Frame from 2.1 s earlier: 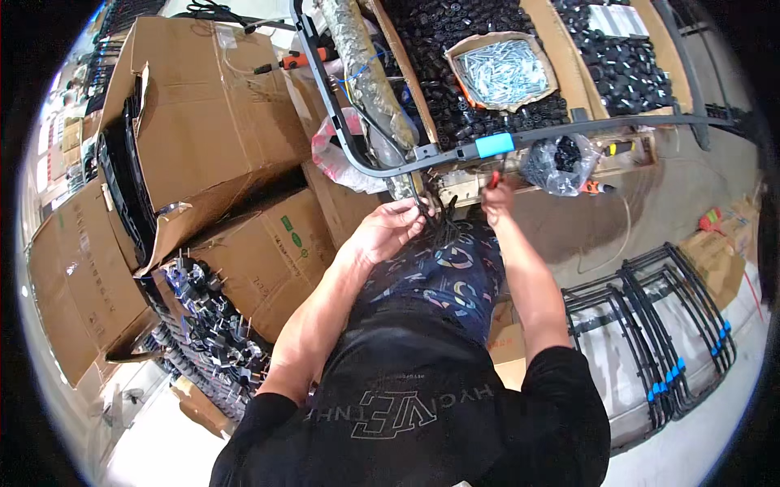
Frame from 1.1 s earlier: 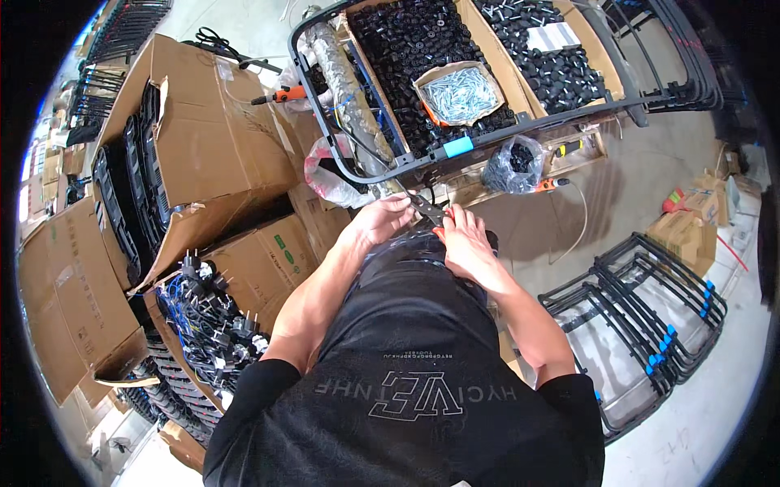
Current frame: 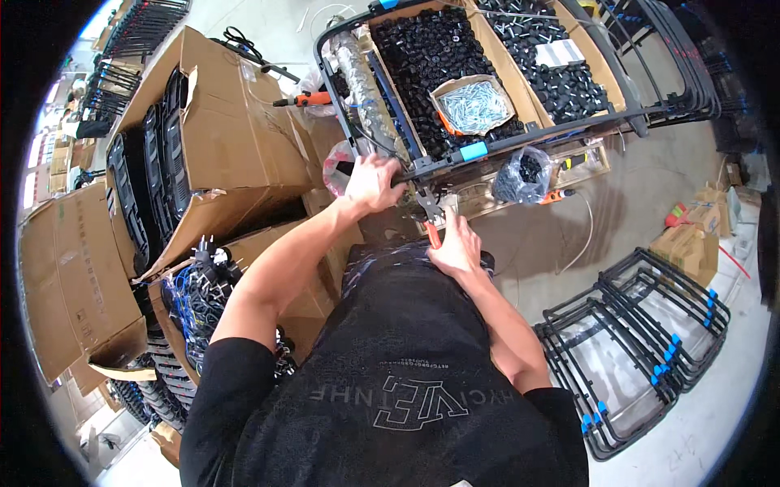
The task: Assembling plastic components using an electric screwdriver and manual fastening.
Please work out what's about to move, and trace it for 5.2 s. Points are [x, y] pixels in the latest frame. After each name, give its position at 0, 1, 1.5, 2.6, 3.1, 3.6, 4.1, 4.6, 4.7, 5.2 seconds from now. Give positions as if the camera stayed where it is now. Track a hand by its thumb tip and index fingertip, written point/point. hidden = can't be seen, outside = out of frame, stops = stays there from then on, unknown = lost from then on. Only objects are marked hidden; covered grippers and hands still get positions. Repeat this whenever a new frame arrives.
red-handled pliers: [433, 217] [421, 213] [448, 211] [451, 213] [477, 207] stops
black vented plastic cover: hidden hidden hidden hidden hidden [156, 142] [152, 153] [124, 145] [97, 140] [256, 25]
left hand: [398, 188]/[395, 171] [413, 194]/[408, 184] [421, 201]/[405, 186] [414, 195]/[406, 184] [400, 192]/[400, 179] [157, 177]/[151, 168] [155, 168]/[150, 173] [128, 164]/[128, 169] [102, 159]/[102, 164] [206, 44]/[232, 37]
right hand: [437, 246]/[451, 206] [438, 240]/[455, 205] [453, 231]/[444, 217] [459, 226]/[447, 223] [474, 224]/[477, 216] [542, 196]/[545, 193] [512, 183]/[508, 180] [449, 58]/[440, 60] [437, 50]/[427, 52] [464, 122]/[452, 126]

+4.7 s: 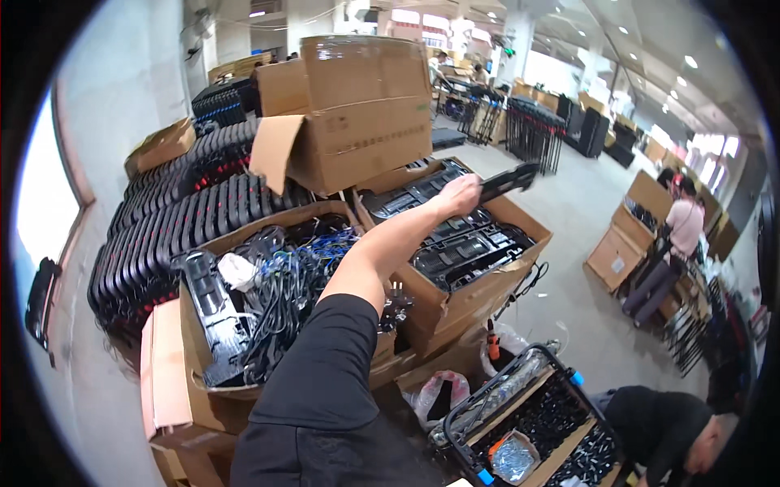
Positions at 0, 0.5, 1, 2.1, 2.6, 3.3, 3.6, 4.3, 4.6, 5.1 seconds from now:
black vented plastic cover: [494, 186] [560, 321] [491, 392] [497, 400] stops
orange power screwdriver with hose: hidden hidden hidden outside outside outside outside [559, 383] [560, 375] [551, 357]
left hand: [478, 193]/[474, 190] [553, 293]/[554, 305] [495, 365]/[486, 368] [440, 407]/[437, 406] [436, 419]/[436, 418] [448, 401]/[450, 405] [461, 387]/[465, 391] [507, 387]/[508, 393] [510, 385]/[512, 391] [504, 382]/[506, 388]
right hand: [548, 423]/[544, 417] [499, 459]/[493, 452] outside outside outside outside outside [561, 396]/[563, 391] [563, 387]/[565, 382] [551, 376]/[553, 373]

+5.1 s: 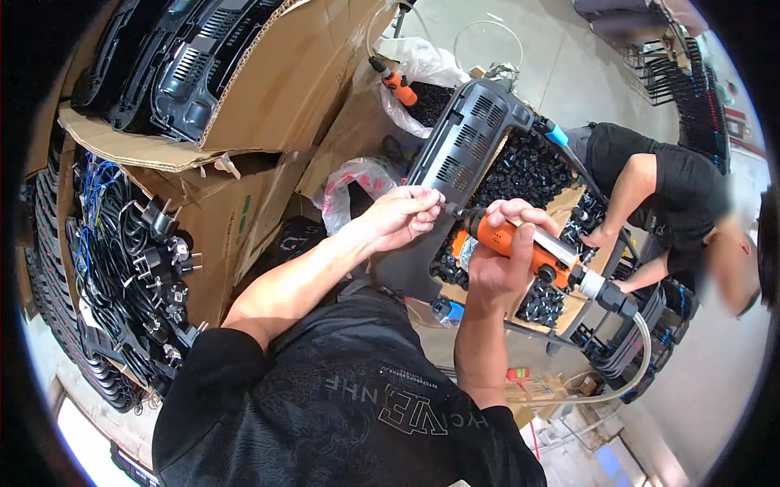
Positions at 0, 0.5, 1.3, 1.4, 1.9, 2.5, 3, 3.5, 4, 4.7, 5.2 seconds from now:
orange power screwdriver with hose: [528, 248] [506, 209] [485, 191] [481, 188] [476, 181] [511, 299] [500, 387] [490, 414] [481, 415] [482, 370] [468, 344]
left hand: [434, 191]/[442, 200] [421, 193]/[396, 201] [422, 196]/[395, 203] [421, 197]/[394, 205] [371, 180]/[386, 182] [395, 213]/[405, 221] [411, 274]/[421, 280] [431, 325]/[429, 326] [428, 335]/[422, 335] [386, 263]/[362, 269] [384, 266]/[364, 264]
right hand: [528, 228]/[531, 213] [496, 182]/[501, 173] [464, 164]/[473, 158] [456, 161]/[467, 157] [447, 154]/[457, 150] [519, 288]/[522, 275] [507, 378]/[512, 369] [498, 408]/[501, 398] [490, 411]/[491, 399] [482, 353]/[489, 349] [455, 320]/[465, 319]

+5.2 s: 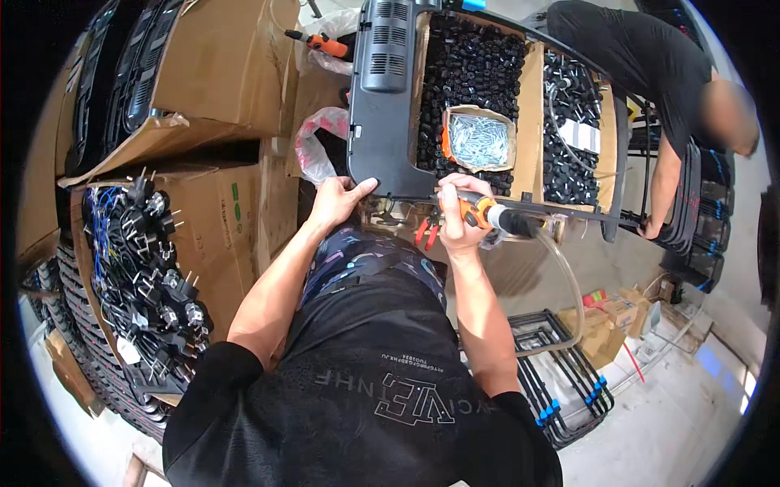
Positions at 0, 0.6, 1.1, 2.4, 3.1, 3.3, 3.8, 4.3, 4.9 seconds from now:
orange power screwdriver with hose: [480, 211] [475, 200] [495, 249] [542, 92] outside outside outside outside outside
left hand: [372, 184]/[356, 196] [355, 218]/[363, 207] [393, 205]/[412, 201] [384, 11]/[389, 16] [386, 1]/[385, 1] [388, 1]/[387, 2] [336, 8]/[344, 7] [383, 17]/[394, 21] [398, 11]/[404, 16]
right hand: [450, 186]/[460, 181] [446, 182]/[453, 178] [481, 232]/[479, 213] [526, 69]/[526, 68] outside outside outside outside outside

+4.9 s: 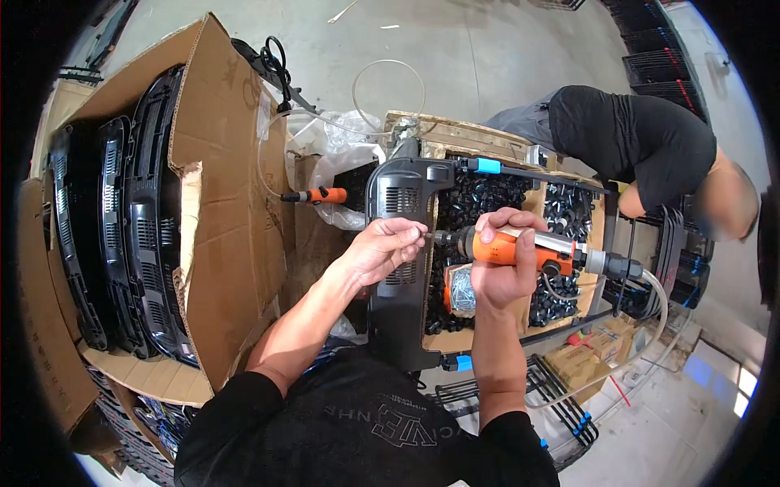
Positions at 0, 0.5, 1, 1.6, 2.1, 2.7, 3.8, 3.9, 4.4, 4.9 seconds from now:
orange power screwdriver with hose: [526, 250] [531, 225] [536, 224] [527, 219] [479, 172] [464, 155] [461, 251] [463, 254] [460, 268] [449, 243]
left hand: [413, 226]/[420, 229] [389, 207]/[399, 210] [326, 207]/[337, 206] [333, 208]/[343, 214] [338, 210]/[346, 213] [352, 216]/[358, 214] [371, 223]/[384, 225] [366, 218]/[376, 218] stops
right hand: [532, 237]/[518, 220] [525, 200]/[517, 187] [529, 201]/[530, 191] [513, 193]/[515, 184] [449, 147]/[459, 139] [429, 136]/[441, 130] [462, 231]/[446, 219] [463, 235]/[449, 221] [459, 254]/[449, 233] [435, 218]/[435, 207]

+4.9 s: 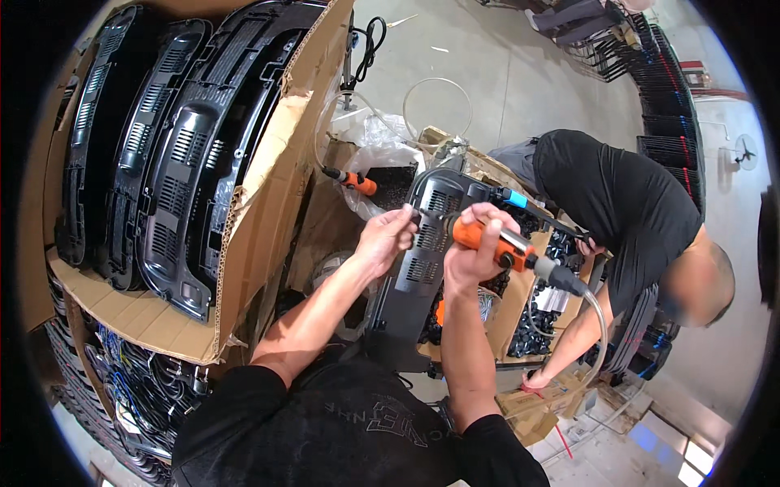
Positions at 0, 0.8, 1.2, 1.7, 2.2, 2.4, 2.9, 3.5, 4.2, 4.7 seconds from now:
orange power screwdriver with hose: [500, 247] [472, 204] [501, 276] [513, 405] [470, 412] [443, 396] [416, 382] [410, 376] [407, 373] [439, 433]
left hand: [406, 212]/[412, 219] [367, 217]/[372, 220] [387, 234]/[393, 234] [439, 345]/[444, 340] [401, 361]/[404, 356] [343, 345]/[343, 336] [341, 349]/[345, 339] [344, 355]/[353, 354] [357, 364]/[362, 361] [379, 370]/[386, 368]
right hand: [496, 223]/[495, 215] [444, 181]/[453, 179] [493, 249]/[494, 241] [525, 402]/[520, 387] [478, 402]/[470, 393] [435, 383]/[435, 376] [392, 366]/[398, 363] [384, 362]/[394, 358] [380, 359]/[385, 355] [433, 425]/[428, 415]

